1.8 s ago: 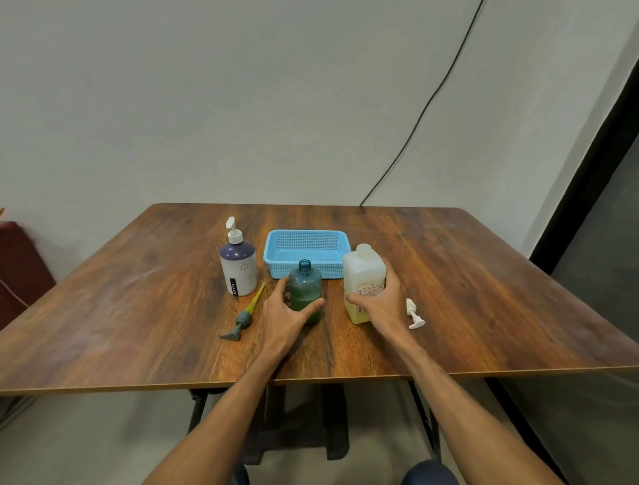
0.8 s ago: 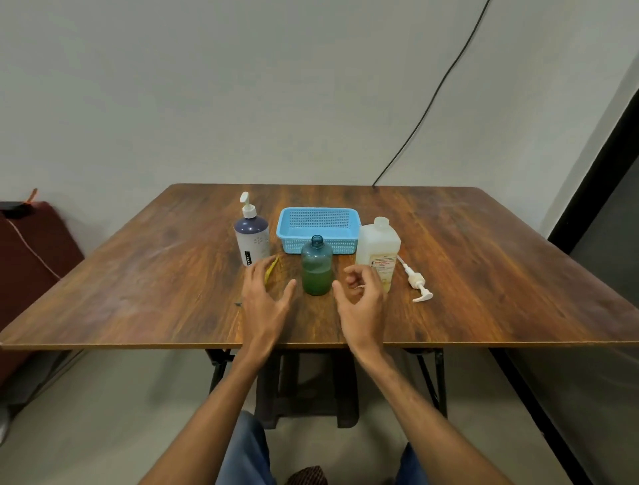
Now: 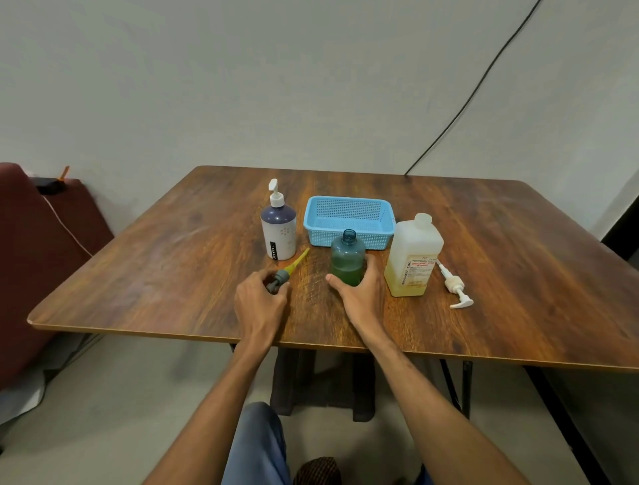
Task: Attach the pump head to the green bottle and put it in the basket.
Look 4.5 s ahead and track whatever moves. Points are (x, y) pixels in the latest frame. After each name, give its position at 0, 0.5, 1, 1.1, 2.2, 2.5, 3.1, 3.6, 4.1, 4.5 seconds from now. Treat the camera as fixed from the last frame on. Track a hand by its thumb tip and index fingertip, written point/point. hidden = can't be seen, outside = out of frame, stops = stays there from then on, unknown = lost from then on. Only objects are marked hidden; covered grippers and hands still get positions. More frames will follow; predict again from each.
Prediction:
dark green pump head with yellow tube: (283, 276) (295, 252) (323, 212) (326, 203) (357, 200) (360, 218) (360, 225) stops
left hand: (289, 282)/(277, 269) (304, 252)/(288, 242) (323, 216)/(308, 211) (327, 205)/(310, 204) (360, 206)/(344, 206) (361, 226)/(344, 226) (357, 237)/(349, 232) (361, 232)/(348, 224) (360, 236)/(351, 223) (365, 234)/(346, 225)

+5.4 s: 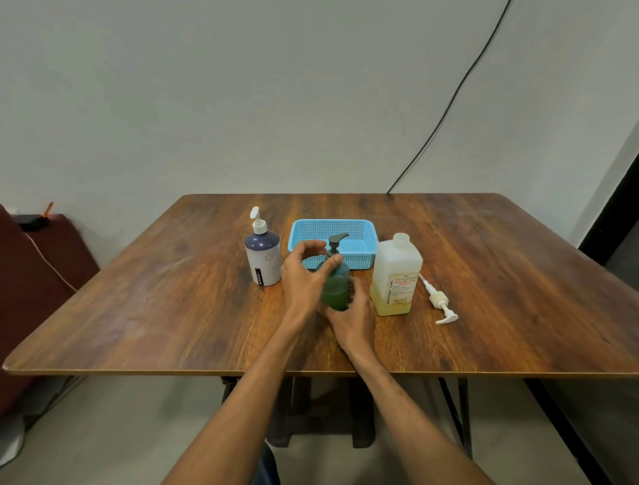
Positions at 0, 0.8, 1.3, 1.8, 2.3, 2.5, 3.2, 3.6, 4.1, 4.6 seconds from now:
green translucent bottle: (335, 286) (331, 285) (332, 286) (333, 286) (318, 270) (313, 237) (316, 224) (320, 231) stops
dark green pump head with yellow tube: (333, 250) (331, 251) (332, 251) (331, 252) (319, 238) (313, 205) (316, 196) (317, 207) stops
left hand: (337, 255)/(324, 244) (334, 260)/(329, 245) (336, 261)/(334, 249) (342, 269)/(330, 245) (334, 276)/(312, 241) (331, 242)/(311, 211) (329, 227)/(312, 205) (330, 236)/(316, 218) (330, 238)/(315, 215) (307, 248)/(294, 226)
right hand: (314, 301)/(340, 277) (312, 300)/(339, 274) (313, 301)/(338, 275) (317, 301)/(336, 273) (321, 314)/(342, 275) (327, 309)/(340, 272) (326, 294)/(324, 278) (326, 291)/(325, 278) stops

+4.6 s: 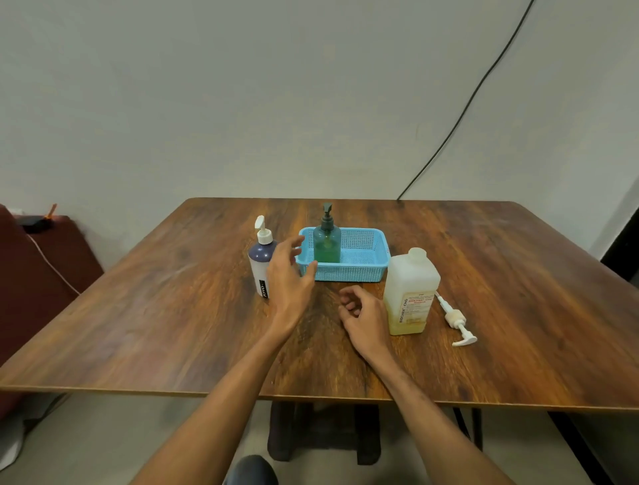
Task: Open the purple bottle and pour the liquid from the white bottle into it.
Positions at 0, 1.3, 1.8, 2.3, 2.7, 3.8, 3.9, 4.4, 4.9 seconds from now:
purple bottle with white label: (261, 268) (301, 277) (335, 302) (343, 308) stops
white pump head with thin tube: (264, 234) (297, 240) (335, 270) (340, 270) (343, 270) (295, 200) (283, 197) (262, 278) (273, 327)
left hand: (316, 261)/(302, 237) (323, 287)/(291, 258) (361, 324)/(329, 283) (339, 276)/(343, 263) (351, 277)/(347, 262) (316, 207)/(290, 194) (303, 203)/(277, 191) (276, 283)/(262, 271) (286, 331)/(278, 321)
right hand: (340, 307)/(339, 293) (341, 306)/(342, 291) (321, 336)/(342, 284) (323, 333)/(345, 286) (324, 331)/(349, 284) stops

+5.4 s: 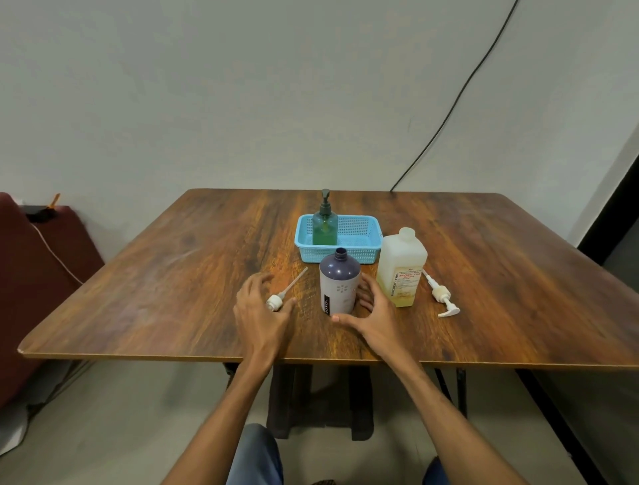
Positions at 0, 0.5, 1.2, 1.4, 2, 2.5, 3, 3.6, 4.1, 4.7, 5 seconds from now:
purple bottle with white label: (339, 282) (339, 279) (338, 269) stops
white rectangular refill bottle: (401, 268) (401, 268) (399, 262) (396, 249) (383, 237) stops
left hand: (296, 299)/(274, 276) (369, 299)/(321, 257) (357, 280)/(323, 249) (356, 280)/(322, 249) stops
right hand: (330, 316)/(358, 273) (391, 288)/(423, 277) (382, 280)/(406, 249) (388, 276)/(402, 237) (395, 262)/(390, 219) (398, 261)/(387, 221) (402, 262)/(387, 221) (398, 258)/(386, 218) stops

